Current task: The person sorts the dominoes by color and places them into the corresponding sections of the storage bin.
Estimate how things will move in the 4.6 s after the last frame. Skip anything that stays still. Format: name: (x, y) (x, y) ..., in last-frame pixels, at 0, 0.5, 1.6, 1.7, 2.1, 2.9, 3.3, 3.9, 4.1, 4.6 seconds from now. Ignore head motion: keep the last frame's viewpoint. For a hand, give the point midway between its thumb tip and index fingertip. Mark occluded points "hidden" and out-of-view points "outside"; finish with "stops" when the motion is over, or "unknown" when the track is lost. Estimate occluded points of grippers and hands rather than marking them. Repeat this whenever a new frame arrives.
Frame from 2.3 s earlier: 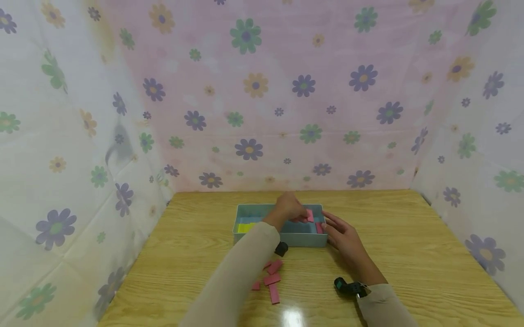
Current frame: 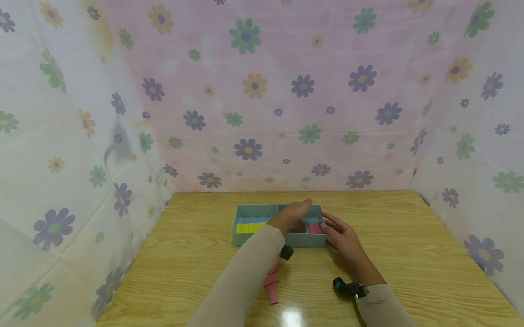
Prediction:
left hand: (315, 205) (318, 205) (318, 199) (316, 197) (302, 205) (275, 235) (268, 246) (266, 256) (267, 259) (269, 264)

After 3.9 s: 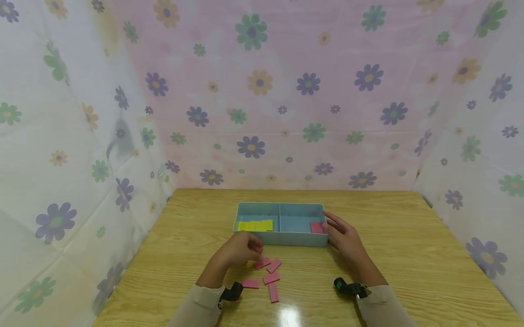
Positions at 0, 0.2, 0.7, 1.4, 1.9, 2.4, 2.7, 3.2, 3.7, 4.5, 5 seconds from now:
pink domino: (263, 263) (263, 263) (264, 262) (263, 262) (264, 259) (270, 251) (277, 243) (282, 233) (287, 224) (301, 215) (306, 212)
left hand: (267, 255) (269, 257) (270, 263) (269, 264) (269, 261) (276, 253) (281, 244) (287, 232) (293, 222) (308, 216) (310, 212)

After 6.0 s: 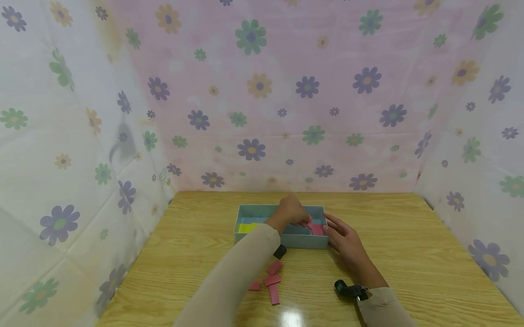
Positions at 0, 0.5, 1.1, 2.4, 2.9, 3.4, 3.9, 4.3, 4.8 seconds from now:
left hand: (315, 223) (314, 222) (313, 223) (318, 211) (318, 210) (319, 210) (319, 205) (312, 198) (291, 207)

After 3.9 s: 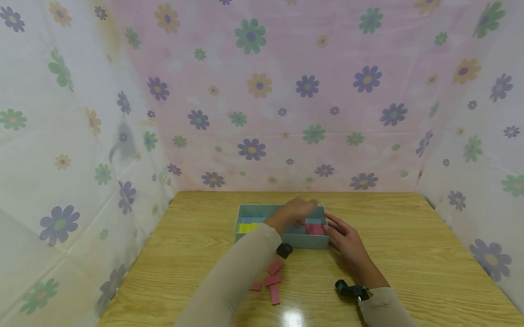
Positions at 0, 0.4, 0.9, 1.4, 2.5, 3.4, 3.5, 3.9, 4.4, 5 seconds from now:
pink domino: (275, 268) (275, 268) (275, 268) (275, 268) (276, 267) (274, 264) (274, 264) (272, 262) (277, 256) (280, 243)
left hand: (320, 204) (312, 198) (291, 207) (276, 228) (282, 265) (280, 267) (279, 266) (278, 265) (283, 255) (287, 242)

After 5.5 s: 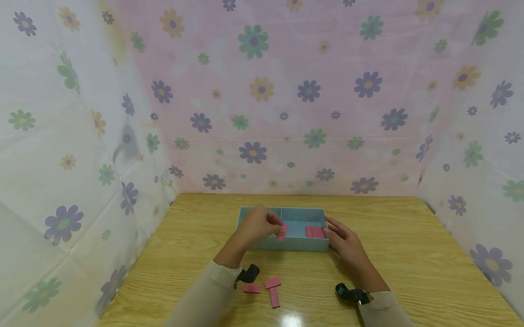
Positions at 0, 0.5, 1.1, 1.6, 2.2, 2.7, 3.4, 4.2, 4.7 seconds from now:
pink domino: (282, 233) (288, 223) (298, 218) (304, 215) (304, 219) (306, 225) (302, 226) (301, 227) (303, 232)
left hand: (289, 231) (295, 222) (303, 216) (309, 214) (309, 218) (311, 222) (310, 223) (310, 224) (310, 220)

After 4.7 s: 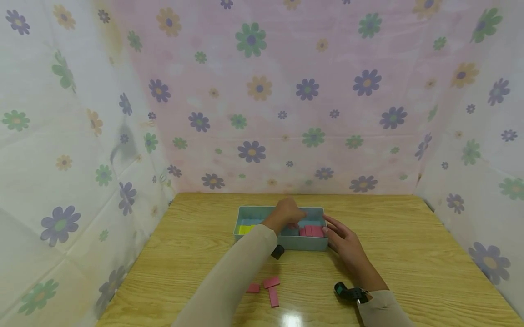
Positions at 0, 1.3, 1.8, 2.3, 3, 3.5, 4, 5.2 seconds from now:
left hand: (309, 219) (310, 210) (310, 209) (309, 208) (303, 211) (288, 229) (282, 254) (277, 281)

